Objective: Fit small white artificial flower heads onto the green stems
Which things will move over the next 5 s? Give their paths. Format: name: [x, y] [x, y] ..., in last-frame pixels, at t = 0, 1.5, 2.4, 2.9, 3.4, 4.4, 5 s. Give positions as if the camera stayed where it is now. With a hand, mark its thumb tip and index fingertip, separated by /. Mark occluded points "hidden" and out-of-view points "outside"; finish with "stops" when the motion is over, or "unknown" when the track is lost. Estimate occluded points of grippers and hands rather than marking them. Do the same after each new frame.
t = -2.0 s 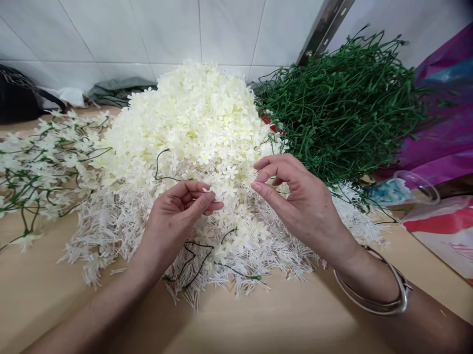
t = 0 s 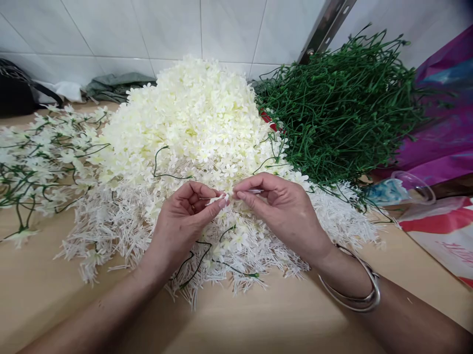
small white flower head: [223, 198] [212, 199] [217, 197] [225, 203] [228, 200] [234, 193] [242, 183]
left hand: [232, 199]/[214, 199] [224, 196]/[224, 204] [205, 180]/[231, 180] [217, 196]/[242, 183] [272, 276]/[248, 175] [231, 196]/[235, 196] [173, 168]/[167, 155]
right hand: [235, 194]/[234, 192] [237, 224]/[247, 243] [237, 200]/[230, 203] [234, 204]/[229, 212] [227, 199]/[232, 184] [237, 195]/[238, 200] [245, 183]/[250, 187]

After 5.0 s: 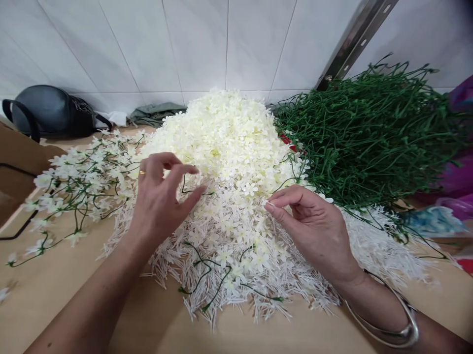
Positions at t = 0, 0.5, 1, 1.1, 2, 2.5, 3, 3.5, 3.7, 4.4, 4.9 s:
small white flower head: [265, 204] [267, 201] [263, 215] [262, 216] [251, 225] [253, 219] [256, 218] [254, 217] [254, 217] [250, 217] [248, 219]
branched green stem: [185, 187] [211, 191] [241, 214] [240, 214] [245, 225] [246, 219] stops
left hand: [200, 185]/[196, 173] [216, 191]/[215, 195] [245, 217]/[244, 219] [244, 217]/[244, 218] [245, 227]/[246, 230] [246, 215]/[246, 220] [247, 216]/[248, 222] [246, 219]/[247, 227] [247, 220]/[246, 229] [246, 218]/[246, 226] [245, 219]/[245, 230]
right hand: [268, 203]/[273, 208] [266, 203]/[274, 205] [258, 221]/[271, 216] [256, 224]/[270, 217] [245, 228]/[260, 226] [248, 219]/[261, 218] [254, 217]/[264, 216] [251, 217]/[263, 216] [249, 217]/[264, 217] [250, 216]/[258, 221] [246, 218]/[257, 222]

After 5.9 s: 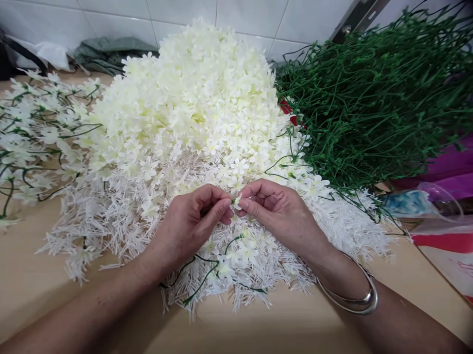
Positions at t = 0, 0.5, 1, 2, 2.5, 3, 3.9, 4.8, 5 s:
small white flower head: [237, 203] [236, 204] [235, 203] [244, 194] hidden hidden hidden hidden hidden
branched green stem: [231, 202] [231, 203] [230, 201] [234, 198] [211, 177] hidden hidden hidden hidden
left hand: [230, 201]/[232, 210] [230, 204]/[230, 214] [232, 202]/[232, 211] [237, 201]/[236, 202] [210, 181]/[212, 181] [58, 103]/outside [198, 183]/[203, 180] [194, 177]/[199, 171] [195, 177]/[199, 172]
right hand: [235, 201]/[238, 201] [234, 202]/[237, 203] [231, 202]/[236, 201] [244, 197]/[243, 184] [258, 186]/[252, 177] [251, 198]/[244, 197] [231, 198]/[224, 204] [255, 196]/[249, 201] [285, 147]/[288, 150]

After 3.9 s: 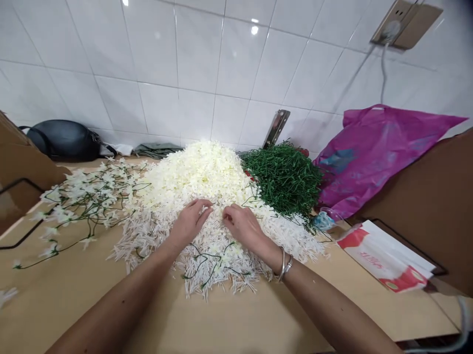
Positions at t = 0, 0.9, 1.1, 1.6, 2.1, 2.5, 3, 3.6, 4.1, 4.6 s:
small white flower head: hidden [211, 202] [211, 202] [219, 209] [217, 211] [218, 209] [224, 213] [225, 211] [215, 206] [218, 210]
branched green stem: hidden hidden hidden [221, 217] [224, 215] [224, 207] [233, 213] [228, 208] [224, 204] [225, 205]
left hand: [210, 209]/[212, 208] [208, 206]/[209, 204] [208, 206]/[210, 204] [216, 211]/[217, 205] [215, 215]/[217, 210] [213, 211]/[217, 209] [223, 222]/[225, 211] [223, 218]/[225, 208] [214, 211]/[215, 202] [219, 213]/[220, 206]
right hand: [226, 219]/[223, 222] [239, 215]/[236, 218] [251, 192]/[253, 193] [223, 212]/[222, 220] [238, 205]/[233, 208] [226, 211]/[224, 205] [224, 210]/[226, 211] [228, 210]/[230, 207] [248, 207]/[245, 208] [250, 221]/[247, 227]

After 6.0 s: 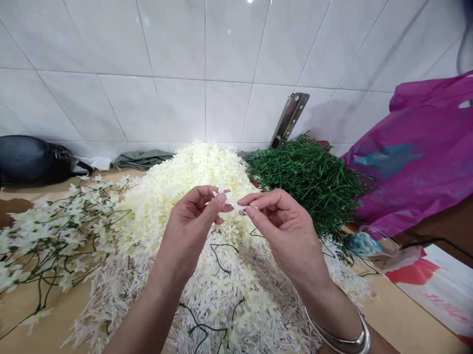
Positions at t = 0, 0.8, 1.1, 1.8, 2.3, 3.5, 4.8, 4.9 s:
small white flower head: [220, 195] [232, 204] [239, 209] [241, 209] [251, 210] [254, 207] [252, 211] [254, 207]
branched green stem: [219, 253] [219, 253] [219, 253] [219, 253] [219, 253] [219, 253] [219, 253] [229, 251]
white plastic stamen: [241, 209] [242, 208] [242, 208] [242, 208] [252, 209] hidden hidden hidden
left hand: [230, 193]/[223, 197] [240, 207]/[234, 207] [245, 205]/[244, 205] [241, 212]/[247, 202] [243, 215]/[251, 210] [218, 204]/[218, 197] [222, 241]/[228, 238] [231, 245]/[236, 244]
right hand: [246, 206]/[251, 210] [245, 211]/[251, 217] [249, 209]/[248, 219] [246, 212]/[241, 215] [244, 213]/[251, 207] [253, 204]/[265, 210] [250, 209]/[260, 210] [251, 209]/[261, 211]

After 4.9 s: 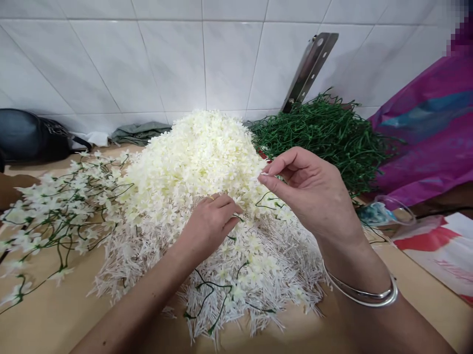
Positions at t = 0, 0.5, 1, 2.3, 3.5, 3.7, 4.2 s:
small white flower head: [262, 175] [238, 194] [208, 212] [244, 215] [244, 214] [243, 215] [242, 218]
branched green stem: [234, 222] [227, 213] hidden [232, 230] stops
left hand: [236, 217]/[242, 216] [225, 205]/[228, 206] unknown
right hand: [259, 177]/[270, 179] [240, 192]/[247, 194] [212, 210]/[213, 214] [239, 216]/[251, 212] [241, 215]/[244, 211] [240, 216]/[245, 213] [237, 222]/[244, 217]

